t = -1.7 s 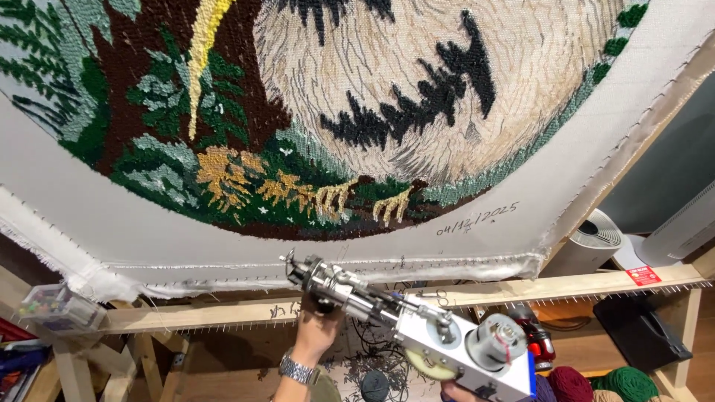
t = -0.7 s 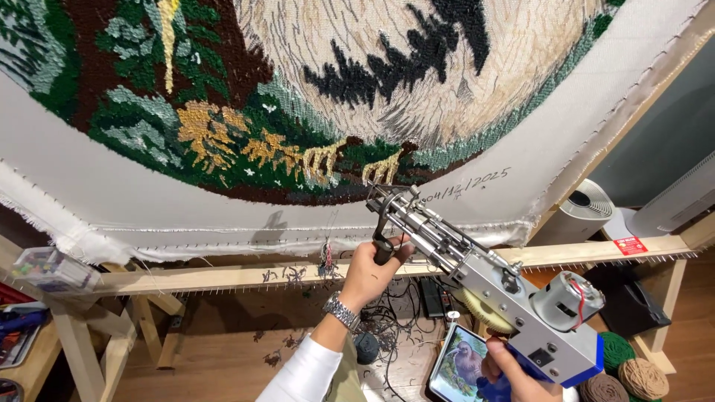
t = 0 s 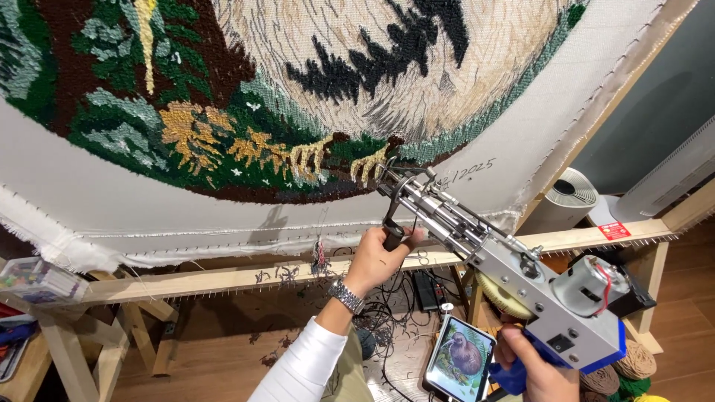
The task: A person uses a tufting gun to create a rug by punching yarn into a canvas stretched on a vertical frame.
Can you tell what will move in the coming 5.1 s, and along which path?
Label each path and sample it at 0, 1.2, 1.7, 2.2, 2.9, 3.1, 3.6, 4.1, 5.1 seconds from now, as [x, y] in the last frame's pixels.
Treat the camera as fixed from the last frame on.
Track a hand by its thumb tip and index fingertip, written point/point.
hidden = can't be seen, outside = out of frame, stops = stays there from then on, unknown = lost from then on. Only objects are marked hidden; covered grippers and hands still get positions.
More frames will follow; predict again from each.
silver and blue tufting gun: [514, 277] [503, 259] [512, 264] [514, 264] [512, 265] [507, 266] [489, 276] [490, 276] [495, 260]
left hand: [421, 236]/[422, 248] [371, 210]/[375, 212] [376, 220]/[383, 207] [386, 220]/[385, 216] [310, 215]/[323, 224] [310, 212]/[321, 230] [337, 194]/[340, 200] [334, 182]/[330, 185] [412, 251]/[415, 244]
right hand: [507, 326]/[517, 317] [507, 313]/[494, 307] [513, 315]/[507, 320] [514, 317]/[506, 315] [517, 317]/[504, 315] [512, 318]/[503, 316] [501, 323]/[516, 344] [504, 326]/[509, 332] [501, 315]/[513, 307]

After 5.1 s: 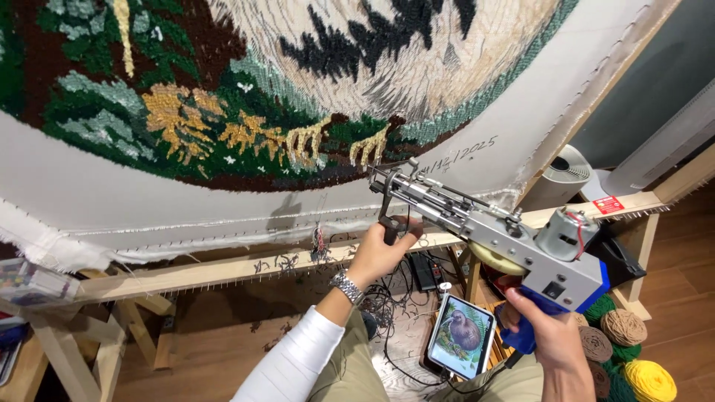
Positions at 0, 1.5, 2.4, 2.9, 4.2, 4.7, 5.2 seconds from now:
silver and blue tufting gun: [500, 239] [492, 222] [472, 200] [474, 200] [463, 252] [462, 253] [469, 247]
left hand: [416, 234]/[418, 227] [405, 181]/[409, 196] [392, 164]/[392, 167] [388, 164]/[392, 170] [396, 201]/[396, 215] [395, 205]/[398, 215] [407, 199]/[410, 204]
right hand: [508, 293]/[519, 285] [481, 276]/[492, 274] [457, 256]/[467, 263] [458, 256]/[470, 272] [444, 300]/[459, 291] [442, 295]/[457, 305] [449, 287]/[459, 294]

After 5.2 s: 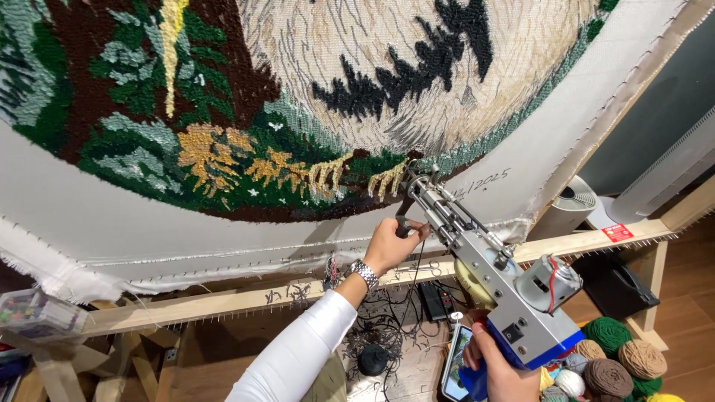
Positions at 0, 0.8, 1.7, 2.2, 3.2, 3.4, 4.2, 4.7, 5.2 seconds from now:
silver and blue tufting gun: [492, 279] [502, 260] [498, 261] [498, 260] [486, 242] [485, 242] [479, 236] [455, 215] [449, 213]
left hand: [426, 230]/[428, 235] [433, 215]/[425, 221] [425, 215]/[417, 220] [424, 213]/[411, 224] [410, 200]/[408, 205] [409, 200]/[407, 205] [407, 196]/[401, 203] [386, 177]/[355, 193] [381, 171]/[343, 185]
right hand: [474, 321]/[484, 328] [481, 308]/[484, 319] [471, 309]/[459, 297] [472, 308]/[460, 296] [462, 300]/[468, 319] [460, 299]/[467, 316] [453, 295]/[443, 281] [415, 269]/[414, 256] [415, 265]/[415, 264]

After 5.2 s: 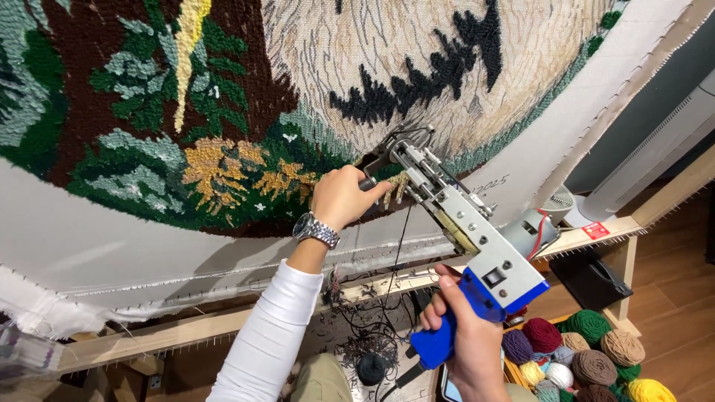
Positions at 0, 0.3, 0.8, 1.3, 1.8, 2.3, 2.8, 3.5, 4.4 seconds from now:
silver and blue tufting gun: [469, 223] [473, 222] [480, 219] [489, 219] [486, 214] [495, 217] [505, 212] [528, 228] [579, 249]
left hand: [393, 183]/[357, 198] [394, 182]/[358, 196] [398, 178]/[362, 191] [404, 177]/[372, 195] [403, 174]/[371, 191] [406, 177]/[374, 192] [414, 169]/[382, 187] [452, 200]/[451, 185] [428, 137]/[413, 125]
right hand: [441, 278]/[438, 276] [450, 275]/[442, 273] [454, 272]/[448, 270] [463, 269]/[468, 280] [460, 264]/[462, 274] [473, 265]/[464, 266] [478, 259]/[481, 270] [511, 289]/[525, 301] [553, 310]/[562, 340]

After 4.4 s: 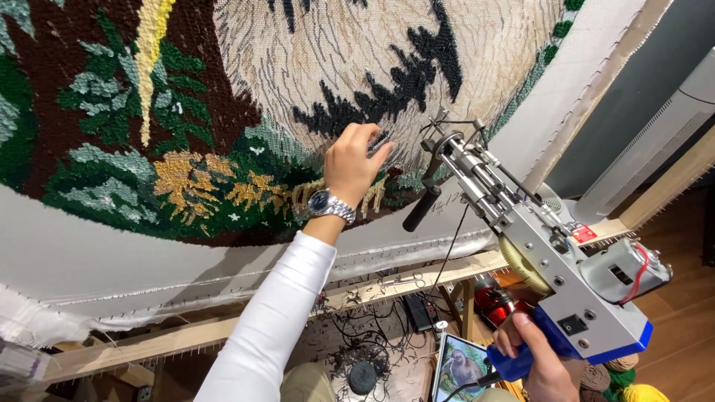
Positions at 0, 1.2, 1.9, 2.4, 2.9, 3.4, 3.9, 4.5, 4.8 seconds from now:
silver and blue tufting gun: [538, 251] [523, 256] [513, 257] [515, 260] [510, 260] [494, 248] [484, 242] [475, 234] [472, 230]
left hand: [394, 145]/[380, 134] [371, 149]/[364, 151] [394, 143]/[380, 140] [392, 134]/[389, 137] [380, 173]/[387, 166] [415, 230]/[414, 228] [407, 224]/[405, 229] [402, 224]/[396, 230] [400, 223]/[391, 231]
right hand: [515, 312]/[524, 342] [501, 317]/[516, 329] [497, 318]/[515, 320] [502, 321]/[506, 312] [497, 323]/[511, 322] [480, 317]/[485, 328] [469, 307]/[468, 322] [456, 298]/[463, 319] [453, 295]/[447, 291]

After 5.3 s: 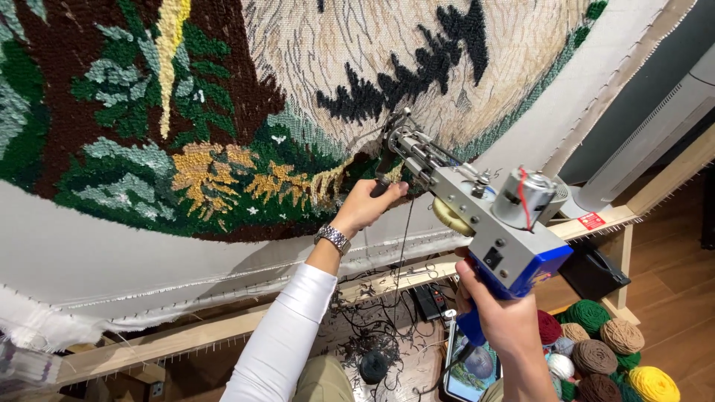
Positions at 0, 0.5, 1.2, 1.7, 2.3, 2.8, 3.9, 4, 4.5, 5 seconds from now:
silver and blue tufting gun: [475, 210] [488, 206] [490, 200] [492, 201] [511, 200] [558, 230] [526, 229] [525, 228] [515, 218] [485, 210]
left hand: [404, 184]/[402, 196] [393, 176]/[370, 200] [397, 165]/[366, 186] [399, 163]/[369, 183] [430, 186]/[426, 175] [460, 201]/[462, 205] [429, 222]/[431, 225] [428, 222]/[430, 225] [429, 213]/[425, 214] [413, 195]/[411, 202]
right hand: [460, 266]/[468, 272] [475, 258]/[457, 254] [470, 254]/[457, 247] [472, 252]/[464, 250] [493, 263]/[502, 283] [537, 304]/[547, 317] [513, 300]/[524, 317] [512, 298]/[518, 314] [501, 287]/[495, 286] [468, 274]/[465, 265]

